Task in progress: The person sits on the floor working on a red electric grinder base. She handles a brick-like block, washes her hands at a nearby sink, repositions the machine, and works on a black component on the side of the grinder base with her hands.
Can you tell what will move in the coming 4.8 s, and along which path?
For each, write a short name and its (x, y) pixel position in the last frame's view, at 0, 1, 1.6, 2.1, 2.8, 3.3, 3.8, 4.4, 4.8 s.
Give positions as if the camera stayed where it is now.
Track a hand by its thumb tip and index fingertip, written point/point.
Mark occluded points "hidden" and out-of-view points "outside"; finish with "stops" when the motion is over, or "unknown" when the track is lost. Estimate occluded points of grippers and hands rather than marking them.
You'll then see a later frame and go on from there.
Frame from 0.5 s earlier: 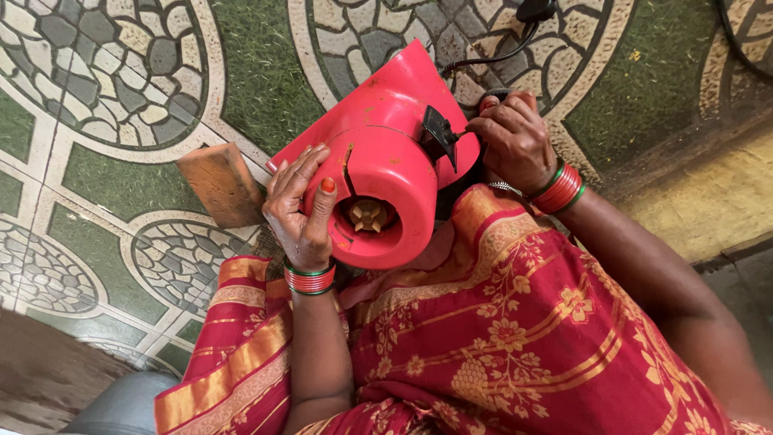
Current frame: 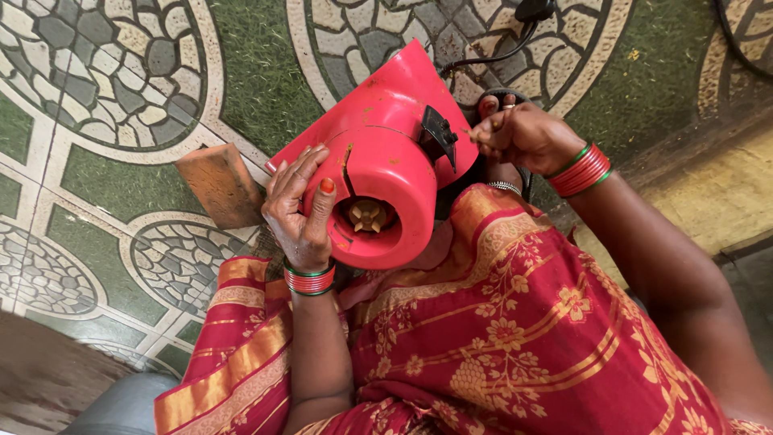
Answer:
small thin wooden stick: (469, 133) (464, 134) (463, 135) (462, 136) (460, 137) (462, 143) (455, 149) (451, 137) (446, 136)
right hand: (490, 134)/(488, 123) (484, 129)/(484, 121) (498, 124)/(497, 132) (497, 133)/(482, 134) (477, 139)/(471, 139) (484, 148)/(481, 144) (472, 161)/(469, 155) (465, 152)/(463, 143) (463, 144)/(460, 134)

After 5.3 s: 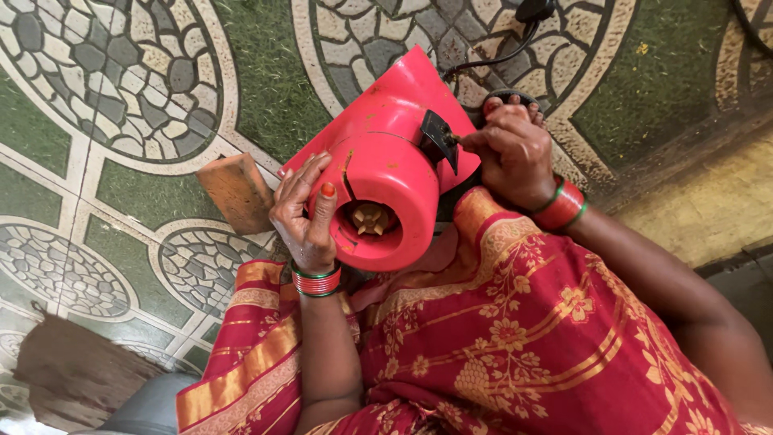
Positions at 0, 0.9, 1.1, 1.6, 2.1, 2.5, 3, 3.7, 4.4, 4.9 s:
red electric grinder base: (385, 166) (385, 166) (382, 164) (382, 162) (381, 162) (382, 161) (382, 162) (382, 162) (378, 154) (358, 145)
small thin wooden stick: (455, 139) (457, 129) (460, 129) (452, 120) (441, 111) (437, 117) (438, 112) (444, 108) (444, 110) (433, 114)
left hand: (333, 185)/(326, 157) (337, 178)/(329, 154) (347, 185)/(325, 147) (350, 197)/(324, 153) (348, 196)/(323, 153) (344, 196)/(322, 153) (347, 193)/(324, 153) (347, 194)/(324, 152) (333, 174)/(296, 140) (296, 126)/(269, 96)
right hand: (478, 142)/(469, 142) (469, 135)/(466, 131) (472, 136)/(471, 128) (458, 121)/(460, 120) (452, 101)/(448, 103) (445, 102)/(441, 100) (449, 95)/(441, 102) (451, 97)/(448, 99) (459, 114)/(460, 109) (430, 124)/(431, 123)

